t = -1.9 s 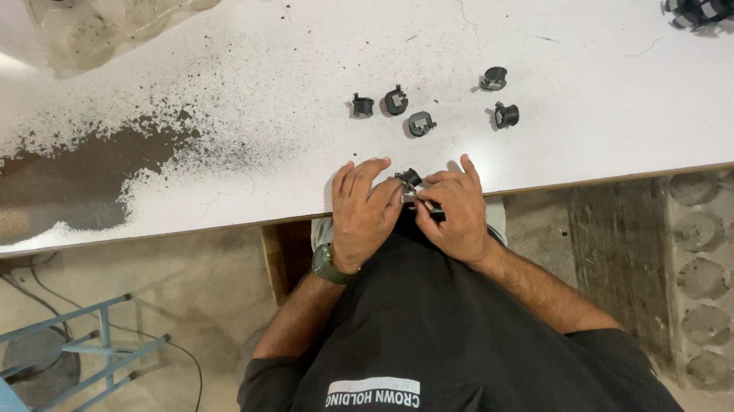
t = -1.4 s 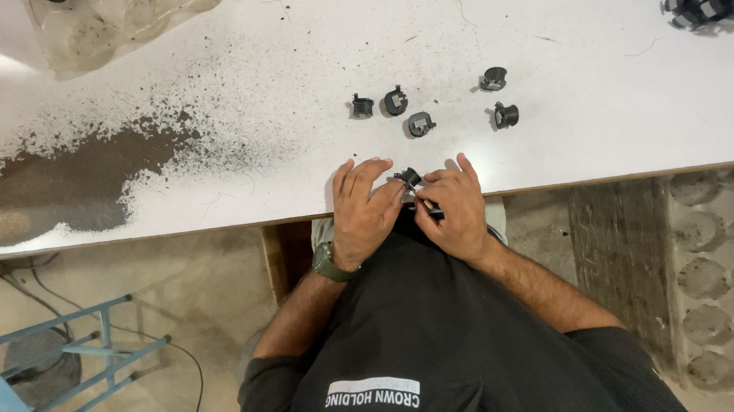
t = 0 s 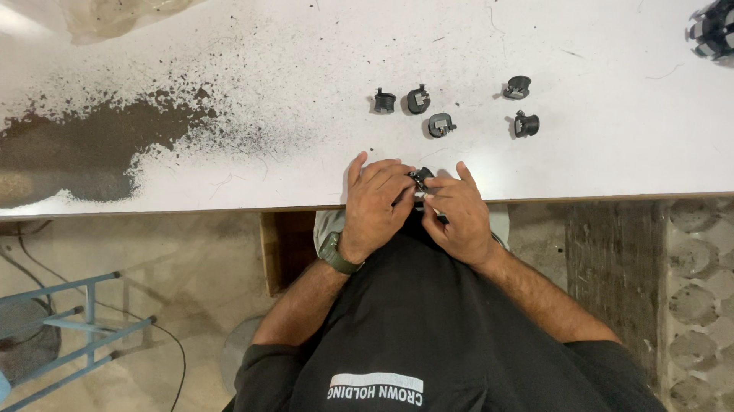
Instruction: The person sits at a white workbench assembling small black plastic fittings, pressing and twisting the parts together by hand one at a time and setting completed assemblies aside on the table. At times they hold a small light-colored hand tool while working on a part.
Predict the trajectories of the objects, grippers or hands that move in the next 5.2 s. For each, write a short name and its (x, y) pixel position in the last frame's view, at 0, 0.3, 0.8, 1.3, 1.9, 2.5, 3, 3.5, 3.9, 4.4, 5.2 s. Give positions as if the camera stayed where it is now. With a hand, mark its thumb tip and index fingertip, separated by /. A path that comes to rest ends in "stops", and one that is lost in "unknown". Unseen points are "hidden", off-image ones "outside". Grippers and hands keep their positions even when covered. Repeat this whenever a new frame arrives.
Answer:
black plastic fitting with metal clip: (422, 177) (423, 178) (423, 175) (423, 177) (422, 182) (420, 186) (423, 185) (424, 186) (457, 171) (511, 130) (511, 130)
black plastic fitting with metal clip: (440, 125) (440, 125) (440, 125) (440, 125) (440, 125) (440, 125) (440, 125) (440, 125) (440, 125) (437, 150) (430, 182)
small light-colored hand tool: (427, 198) (427, 199) (430, 192) (441, 161) (438, 167) (436, 168) (435, 209) (434, 210) (465, 195) (481, 162) (447, 166)
left hand: (410, 190)/(410, 185) (410, 191)/(411, 186) (409, 189)/(407, 175) (402, 185)/(400, 177) (402, 188)/(400, 179) (403, 186)/(400, 180) (407, 193)/(402, 191) (408, 194)/(402, 192) (422, 179)/(424, 164) (436, 164)/(438, 141) (410, 192)/(411, 185)
right hand: (428, 203)/(431, 203) (428, 201)/(431, 201) (436, 199)/(433, 194) (424, 192)/(433, 173) (421, 198)/(431, 178) (421, 202)/(430, 180) (426, 206)/(432, 197) (427, 205)/(429, 199) (457, 189)/(459, 182) (479, 179)/(476, 168) (428, 197)/(439, 179)

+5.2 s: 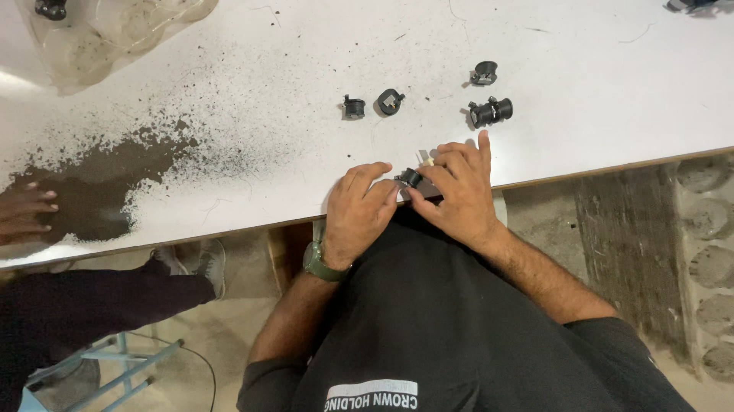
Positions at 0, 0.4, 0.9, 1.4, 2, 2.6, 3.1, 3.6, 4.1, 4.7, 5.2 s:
black plastic fitting with metal clip: (411, 177) (409, 182) (408, 185) (404, 186) (403, 185) (403, 188) (400, 189) (407, 186) (410, 185) (464, 118) (464, 118)
black plastic fitting with metal clip: (390, 102) (390, 102) (390, 102) (390, 102) (390, 102) (390, 102) (390, 102) (390, 102) (390, 102) (394, 141) (397, 173)
small light-colored hand tool: (427, 159) (425, 163) (422, 166) (419, 166) (418, 166) (414, 167) (413, 167) (413, 199) (414, 198) (448, 154) (423, 156)
left hand: (392, 191)/(391, 184) (391, 189)/(388, 183) (391, 188)/(390, 182) (386, 192)/(384, 185) (387, 197)/(387, 191) (396, 193)/(392, 188) (383, 191)/(381, 186) (394, 193)/(389, 191) (398, 191)/(392, 191) (392, 107)/(402, 85) (413, 176)/(398, 163)
right hand: (412, 192)/(420, 173) (412, 196)/(419, 176) (410, 199)/(416, 178) (409, 201)/(413, 178) (407, 199)/(415, 177) (406, 200)/(412, 182) (408, 201)/(412, 183) (416, 207)/(416, 198) (418, 208)/(415, 201) (452, 172)/(441, 165) (410, 187)/(415, 165)

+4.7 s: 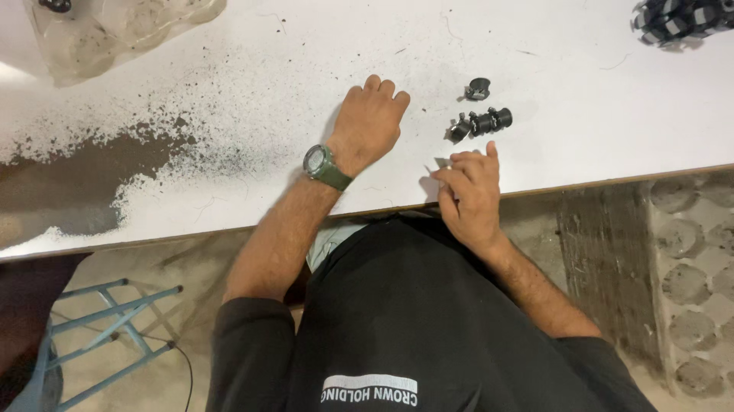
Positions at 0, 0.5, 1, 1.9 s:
black plastic fitting with metal clip: (392, 150) (394, 180) (408, 185) (402, 182)
small light-colored hand tool: (443, 165) (418, 165) (424, 167) (433, 176)
left hand: (390, 118)/(401, 97) (409, 184)/(395, 171) (388, 183)/(388, 176) (393, 201)/(383, 180)
right hand: (446, 182)/(436, 175) (405, 195)/(411, 173) (412, 196)/(419, 181) (425, 194)/(426, 184)

